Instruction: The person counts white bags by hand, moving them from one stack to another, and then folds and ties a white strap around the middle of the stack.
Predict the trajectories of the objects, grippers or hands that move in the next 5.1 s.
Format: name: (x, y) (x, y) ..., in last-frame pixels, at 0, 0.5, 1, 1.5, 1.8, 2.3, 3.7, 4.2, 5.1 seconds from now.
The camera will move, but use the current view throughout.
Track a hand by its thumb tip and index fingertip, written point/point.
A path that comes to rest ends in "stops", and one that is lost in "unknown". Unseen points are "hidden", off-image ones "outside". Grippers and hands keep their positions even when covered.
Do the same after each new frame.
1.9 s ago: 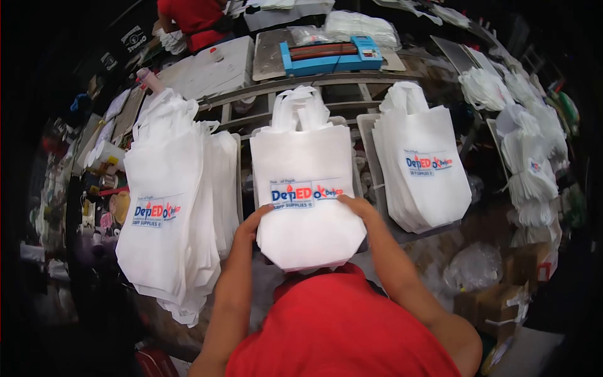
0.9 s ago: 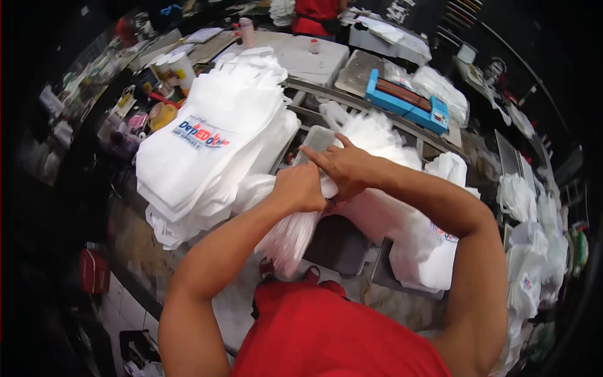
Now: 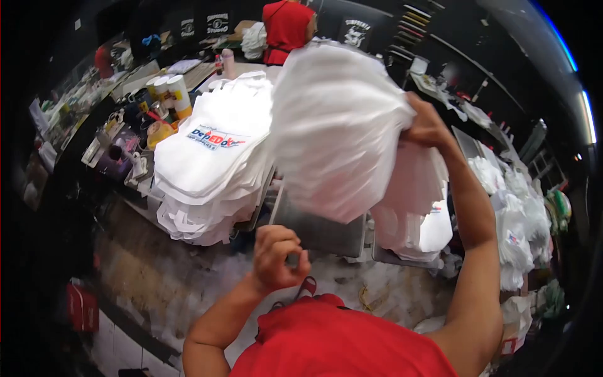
thick stack of white printed tote bags: (367, 146) (532, 229) (524, 238) (443, 201) (430, 203) (427, 198) (426, 204) stops
left hand: (304, 242)/(296, 234) (500, 193)/(489, 102) (517, 195)/(516, 178) (428, 188)/(413, 193) (415, 193)/(409, 197) (404, 181)/(410, 187) (393, 180)/(389, 181) (390, 182)/(387, 184) (392, 173)/(387, 171)
right hand: (395, 128)/(395, 97) (547, 235)/(541, 217) (520, 255)/(511, 251) (469, 195)/(460, 200) (447, 200)/(442, 206) (446, 200)/(438, 198) unknown

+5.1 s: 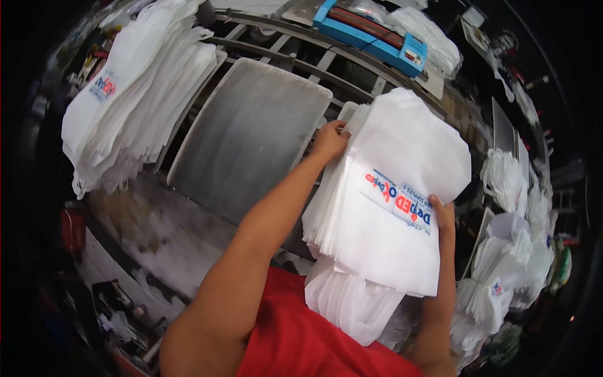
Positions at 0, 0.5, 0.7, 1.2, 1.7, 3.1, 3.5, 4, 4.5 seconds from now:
thin white strap: hidden hidden hidden (300, 184) (363, 202) (521, 261) (497, 232) (502, 238) (515, 221)
left hand: (346, 130)/(343, 123) (354, 130)/(347, 119) (314, 150)/(313, 135) (284, 181)/(276, 181) (228, 37)/(228, 50) (516, 235)/(512, 227) (506, 211)/(506, 214) (506, 226)/(515, 226) (512, 166)/(516, 175)
right hand: (429, 195)/(434, 185) (428, 196)/(433, 184) (442, 201)/(435, 194) (413, 244)/(410, 247) (523, 236)/(515, 247) (583, 224)/(575, 193) (511, 227)/(493, 208) (507, 226)/(506, 218) (529, 234)/(525, 232)

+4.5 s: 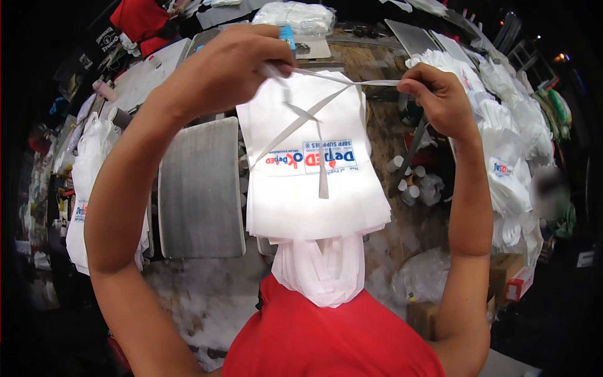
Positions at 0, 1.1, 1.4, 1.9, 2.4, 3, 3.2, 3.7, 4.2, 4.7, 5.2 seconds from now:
thin white strap: (344, 87) (311, 163) (308, 162) (308, 162) (308, 162) (308, 162) (309, 179) (308, 154) (321, 164) stops
thin bunch of white printed tote bags: hidden hidden hidden (309, 166) (315, 167) (322, 190) (322, 215) (275, 305) (234, 288) (242, 260) (306, 222)
left hand: (269, 63)/(281, 63) (220, 194)/(218, 190) (203, 187)/(201, 174) (289, 223)/(293, 198) (325, 234)/(329, 205) (340, 226)/(339, 217) (328, 259)/(331, 250) (165, 361)/(155, 332) (96, 323)/(97, 303) (100, 282)/(98, 266) (286, 236)/(304, 224)
right hand: (402, 82)/(401, 84) (400, 161)/(403, 159) (385, 169)/(386, 159) (376, 160)/(379, 155) (380, 220)/(380, 196) (383, 193)/(383, 183) (374, 188)/(371, 171) (365, 144)/(366, 140) (383, 228)/(376, 199) (382, 218)/(377, 210) (354, 213)/(356, 207)

